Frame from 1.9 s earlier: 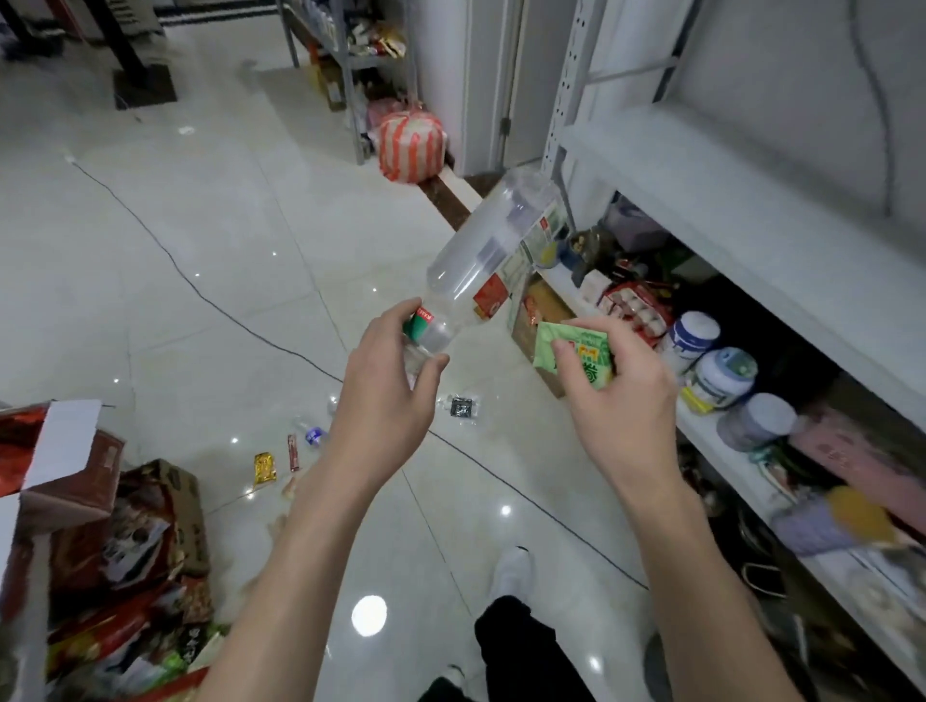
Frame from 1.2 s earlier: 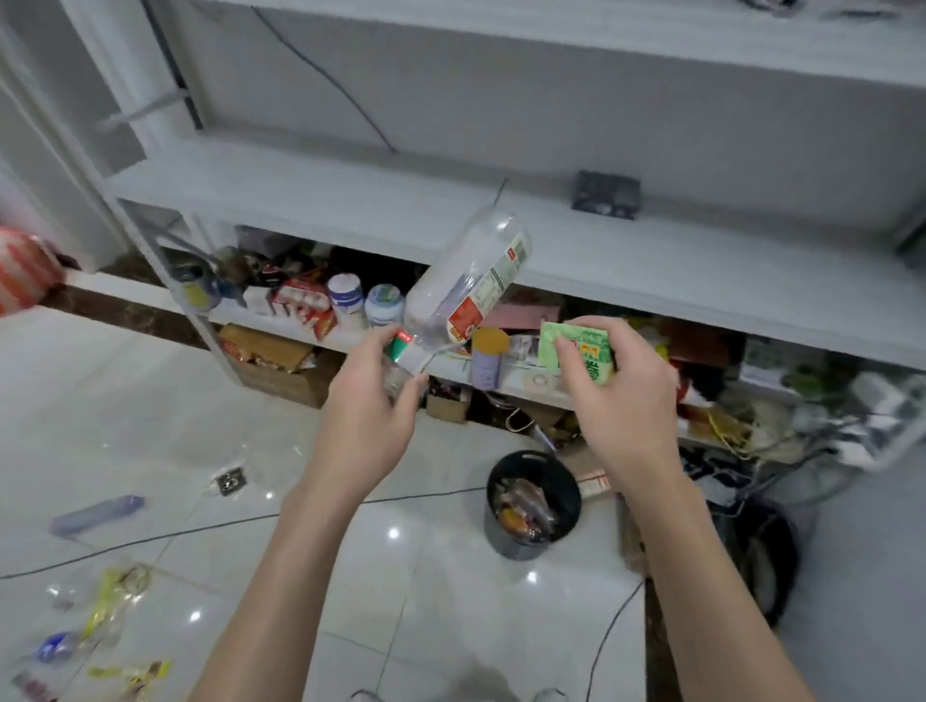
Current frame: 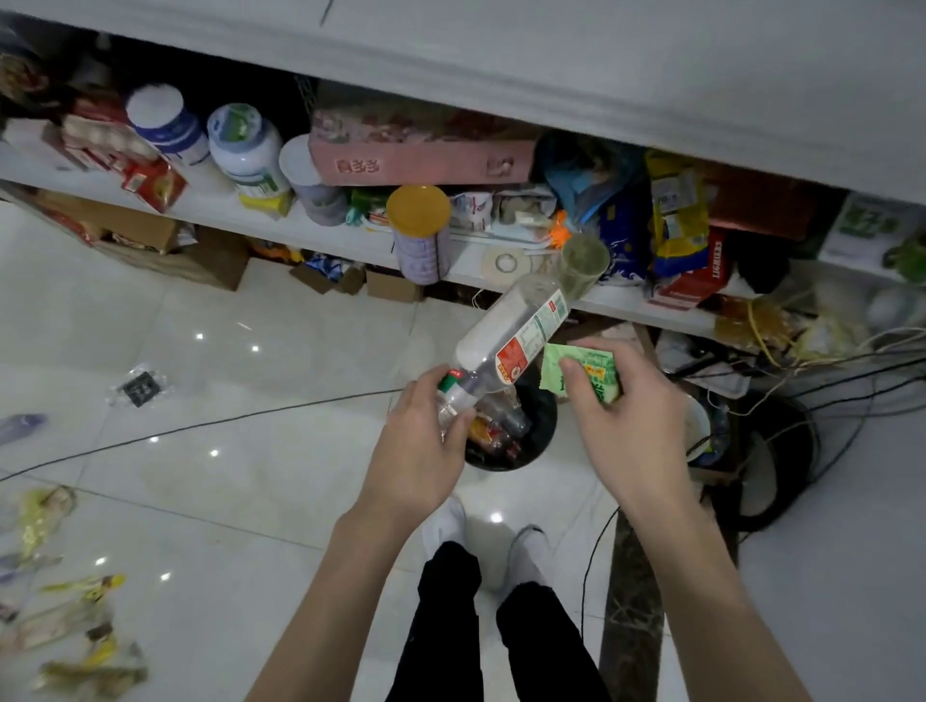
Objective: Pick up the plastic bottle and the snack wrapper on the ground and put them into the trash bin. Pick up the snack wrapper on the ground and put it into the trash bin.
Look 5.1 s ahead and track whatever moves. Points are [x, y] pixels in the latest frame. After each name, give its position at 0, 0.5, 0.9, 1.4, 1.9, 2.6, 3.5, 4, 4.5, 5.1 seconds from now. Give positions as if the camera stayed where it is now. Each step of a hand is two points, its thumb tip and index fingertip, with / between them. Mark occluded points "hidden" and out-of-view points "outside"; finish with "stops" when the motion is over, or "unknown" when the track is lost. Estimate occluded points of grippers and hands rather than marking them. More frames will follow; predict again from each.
clear bottle with red and green label: [506, 340] [489, 426] [525, 421] stops
green snack wrapper: [579, 371] [559, 418] [541, 404] [506, 429] stops
left hand: [466, 407]/[448, 363] [477, 429]/[460, 408] [466, 409]/[452, 391] [471, 401]/[461, 382] [494, 393]/[471, 354] unknown
right hand: [571, 361]/[571, 347] [541, 408]/[542, 403] [520, 394]/[524, 387] [524, 385]/[526, 372] [557, 377]/[560, 347] outside unknown

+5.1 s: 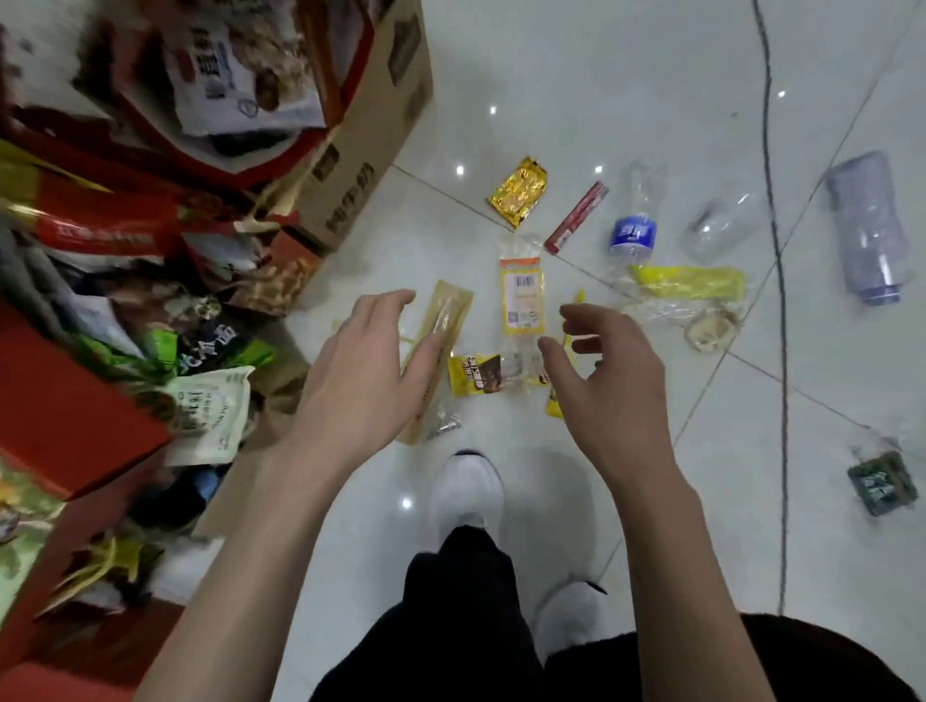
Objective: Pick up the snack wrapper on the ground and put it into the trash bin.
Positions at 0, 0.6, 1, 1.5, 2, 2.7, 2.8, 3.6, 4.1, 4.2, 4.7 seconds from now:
long tan snack wrapper: [434, 355] [436, 341] [427, 335] [411, 310] hidden hidden hidden hidden hidden hidden hidden
clear wrapper with orange barcode label: [521, 297] [521, 297] [520, 294] [569, 250] hidden hidden hidden hidden hidden hidden hidden
left hand: [435, 333]/[413, 294] [444, 364]/[417, 336] [435, 345]/[407, 314] [430, 323]/[386, 267] unknown
right hand: [546, 340]/[562, 308] [512, 336]/[536, 315] [492, 335]/[542, 305] [539, 311]/[619, 261] unknown

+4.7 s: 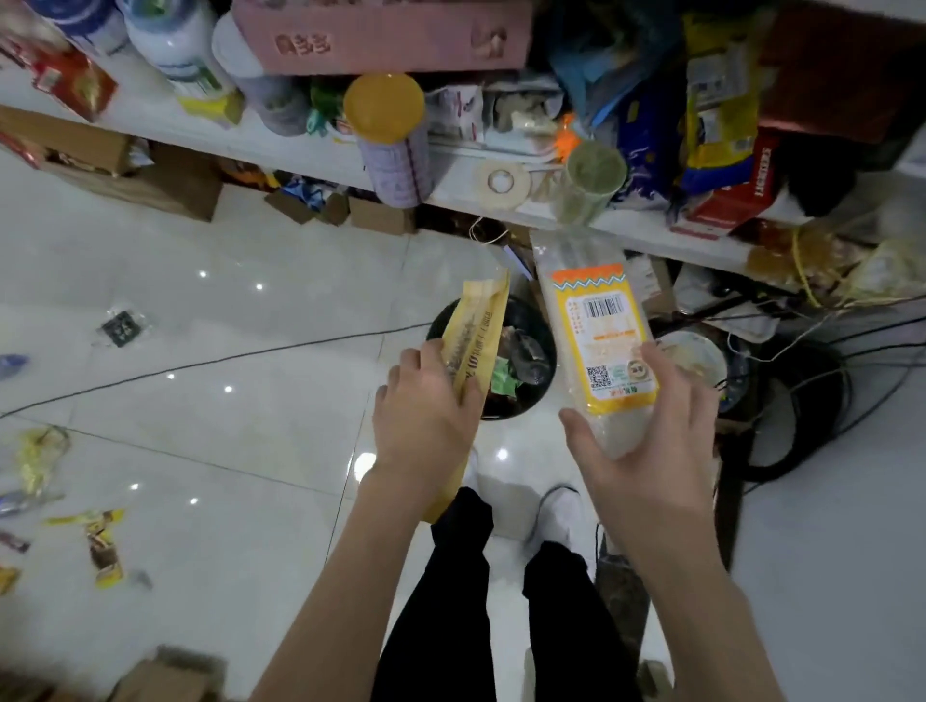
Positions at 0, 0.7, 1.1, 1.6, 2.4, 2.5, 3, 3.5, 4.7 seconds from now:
long tan snack wrapper: [466, 369] [488, 345] [501, 334] [501, 334] hidden hidden hidden hidden hidden
clear wrapper with orange barcode label: [602, 336] [554, 385] [482, 364] [482, 364] [482, 364] [482, 364] hidden hidden hidden
left hand: [472, 374]/[439, 345] [474, 329]/[450, 310] [454, 338]/[431, 323] [457, 368]/[421, 335] unknown
right hand: [567, 417]/[641, 345] [518, 403]/[564, 362] [503, 392]/[543, 356] [542, 393]/[572, 333] unknown

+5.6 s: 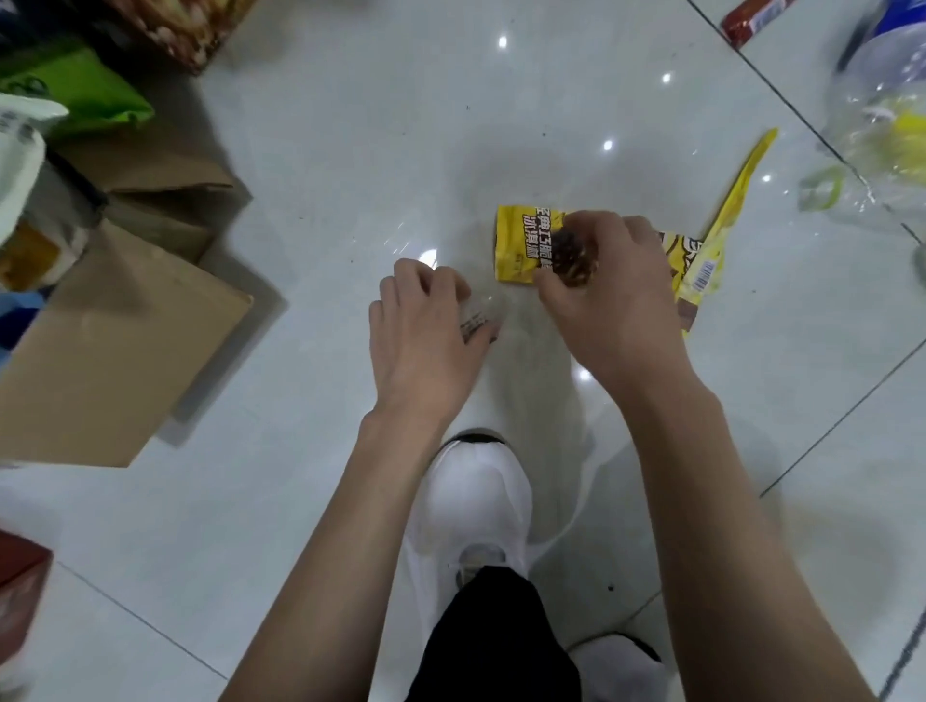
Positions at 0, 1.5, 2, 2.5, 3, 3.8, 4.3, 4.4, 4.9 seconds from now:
yellow and brown snack wrapper: [579, 252] outside hidden hidden hidden hidden hidden hidden hidden
thin yellow wrapper strip: [723, 229] [679, 417] [668, 402] stops

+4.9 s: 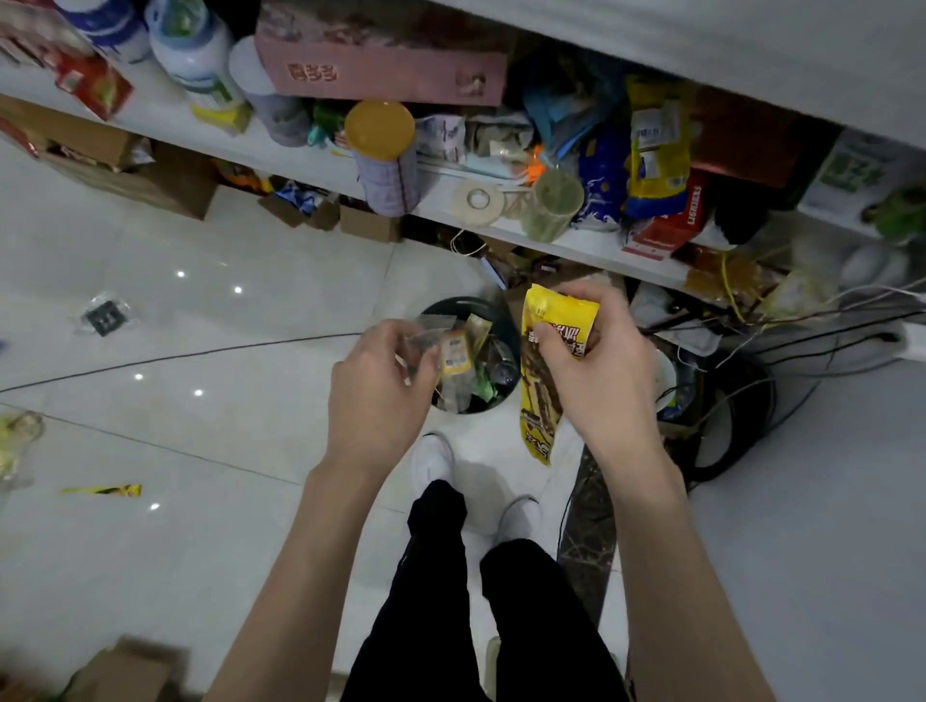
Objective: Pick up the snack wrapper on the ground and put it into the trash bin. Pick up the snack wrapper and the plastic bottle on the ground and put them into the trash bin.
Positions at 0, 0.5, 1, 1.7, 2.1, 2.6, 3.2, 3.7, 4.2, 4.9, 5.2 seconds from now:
yellow and brown snack wrapper: [548, 362] [505, 351] [461, 347] [461, 347] [461, 347] [461, 347] hidden hidden hidden hidden hidden
small clear wrapper: [424, 340] [443, 349] hidden hidden hidden hidden hidden hidden hidden hidden hidden
left hand: [436, 348]/[425, 339] [448, 354]/[440, 352] [446, 354]/[433, 347] [463, 315]/[433, 284] outside/[261, 658] unknown
right hand: [541, 325]/[560, 293] [504, 331]/[515, 317] [485, 343]/[502, 325] [540, 324]/[561, 268] outside/[698, 553] unknown

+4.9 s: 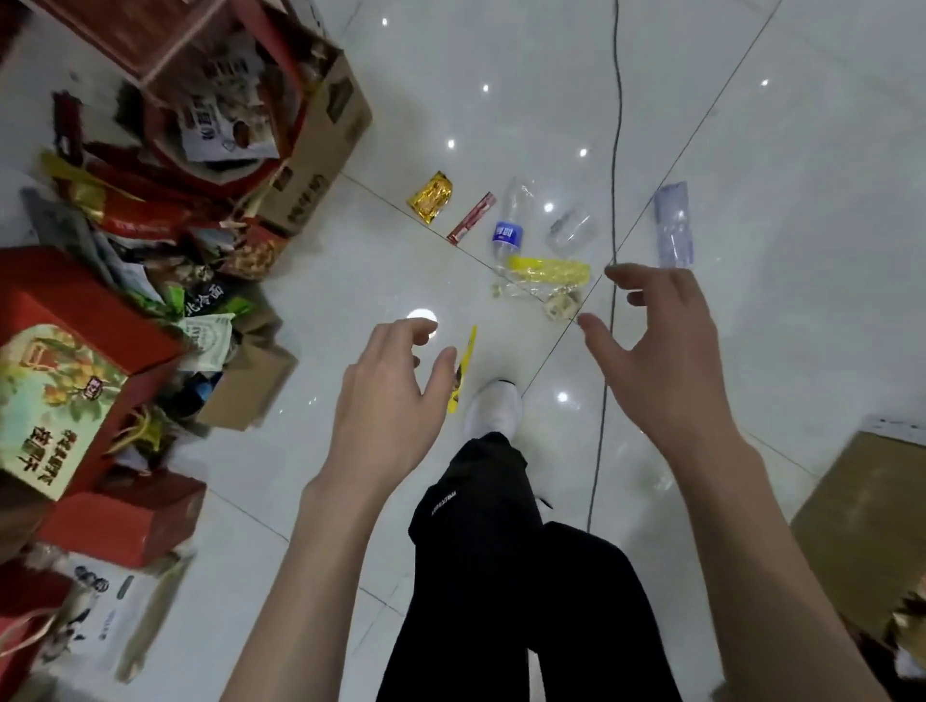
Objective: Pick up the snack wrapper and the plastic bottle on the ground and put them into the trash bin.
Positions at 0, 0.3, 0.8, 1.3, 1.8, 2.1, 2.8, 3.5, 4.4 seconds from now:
thin yellow wrapper strip: [462, 369] [462, 369] [462, 369] [466, 332] [458, 314] [441, 298] hidden hidden hidden
clear bottle with yellow neck ring: [532, 291] [532, 291] [532, 291] [526, 290] [526, 287] [519, 275] hidden hidden hidden
yellow and clear plastic wrapper: [548, 269] [548, 269] [548, 269] [548, 269] [564, 289] [520, 265] [534, 291] stops
left hand: [448, 349]/[435, 323] [459, 326]/[448, 311] [473, 346]/[458, 333] [465, 335]/[463, 333] [460, 310]/[461, 308] [447, 292]/[448, 286] unknown
right hand: [585, 322]/[608, 273] [528, 310]/[543, 284] [509, 302]/[519, 281] [500, 300]/[499, 282] [496, 293]/[499, 275] [493, 267]/[501, 255] unknown

